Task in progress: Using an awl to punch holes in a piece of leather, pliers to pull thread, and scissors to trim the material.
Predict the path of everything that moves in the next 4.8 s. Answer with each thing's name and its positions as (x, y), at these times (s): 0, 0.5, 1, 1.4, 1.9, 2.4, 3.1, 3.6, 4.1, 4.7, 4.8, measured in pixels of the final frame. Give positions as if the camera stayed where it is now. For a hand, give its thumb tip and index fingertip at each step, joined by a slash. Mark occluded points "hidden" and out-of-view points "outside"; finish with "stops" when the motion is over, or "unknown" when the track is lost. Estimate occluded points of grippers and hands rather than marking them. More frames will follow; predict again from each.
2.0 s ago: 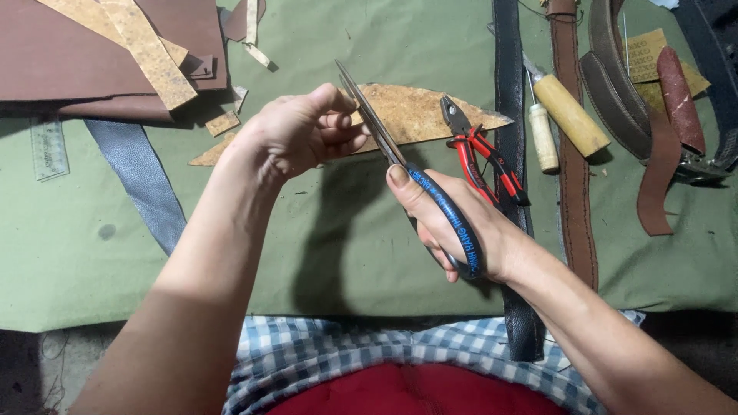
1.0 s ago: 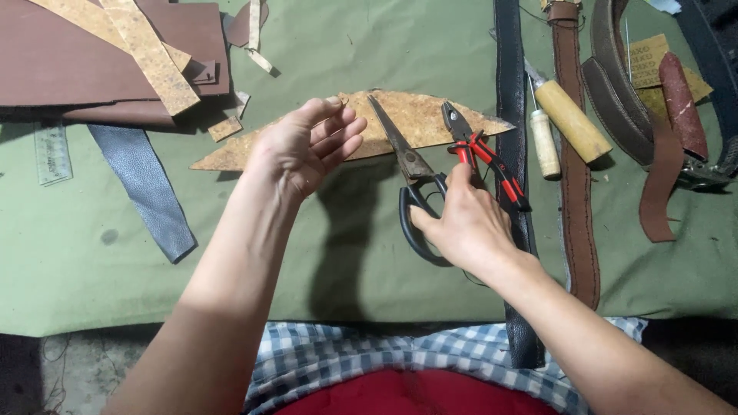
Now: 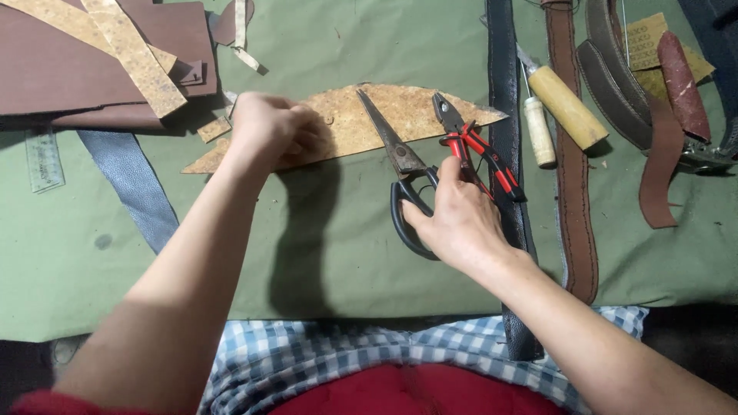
black and blue scissors: (408, 165) (407, 164) (407, 165) (409, 166) (388, 168) (382, 164) (380, 164) (382, 164) (385, 165) (403, 163) (411, 162)
tiny tan leather piece: (329, 119) hidden hidden hidden (333, 113) (337, 114) (343, 122) stops
left hand: (310, 113)/(309, 116) (320, 129)/(324, 122) (323, 127)/(328, 119) (331, 113)/(332, 114) (330, 116)/(317, 105) (342, 119)/(331, 116) (348, 122)/(338, 122) (346, 125)/(342, 121) (344, 131)/(344, 123) (347, 126)/(342, 113) (347, 123)/(343, 110)
right hand: (406, 205)/(441, 180) (407, 206)/(441, 179) (411, 206)/(441, 180) (414, 202)/(443, 177) (374, 172)/(393, 212) (372, 168)/(385, 217) (360, 173)/(382, 211) (364, 168)/(387, 212) (371, 168)/(395, 215) (384, 164)/(402, 213) (390, 162)/(408, 211)

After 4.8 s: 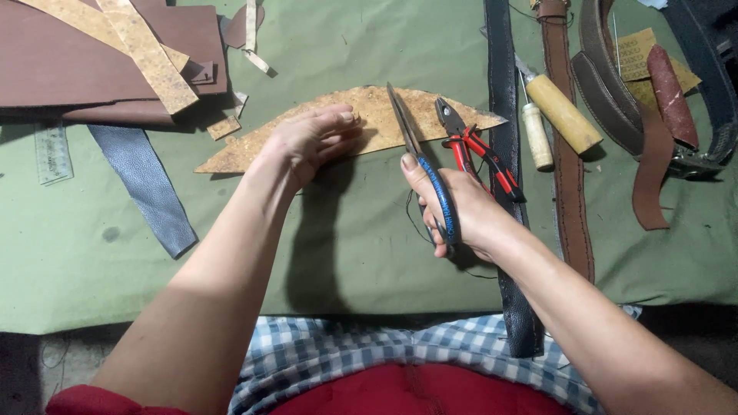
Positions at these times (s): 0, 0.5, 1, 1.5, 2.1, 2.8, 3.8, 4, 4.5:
black and blue scissors: (419, 159) (413, 170) (414, 168) (412, 175) (221, 91) (170, 105) stops
red-handled pliers: (468, 143) (468, 143) (468, 143) (468, 143) (468, 143) (470, 138) (484, 134) (480, 140) (515, 127)
left hand: (357, 122)/(352, 110) (353, 121)/(343, 113) (331, 123)/(326, 121) (449, 157)/(407, 157) (235, 95)/(227, 90) (337, 116)/(329, 91) (370, 116)/(355, 119) (360, 115)/(349, 120) (345, 119)/(339, 122)
right hand: (401, 157)/(416, 205) (390, 175)/(415, 214) (393, 177)/(418, 213) (419, 204)/(423, 206) (444, 148)/(441, 130) (458, 167)/(485, 139) (459, 168)/(495, 132) (460, 172)/(490, 133) (496, 156)/(531, 125)

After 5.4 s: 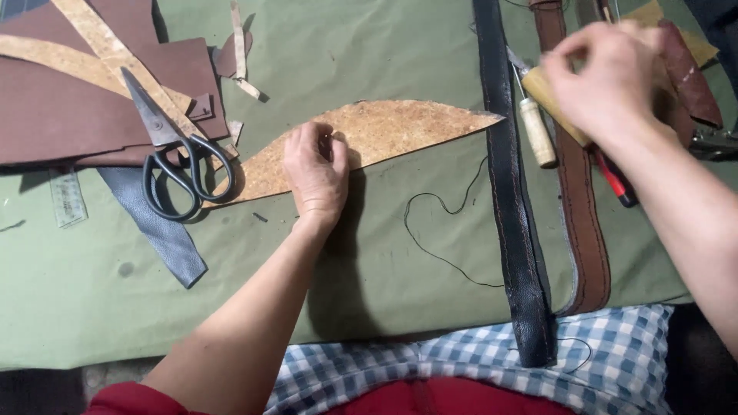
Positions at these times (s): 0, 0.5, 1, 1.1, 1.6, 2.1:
right hand: (553, 54)/(555, 59) (475, 76)/(514, 53) (471, 80)/(510, 59) (471, 80)/(509, 60) (461, 43)/(505, 38) (477, 29)/(518, 15)

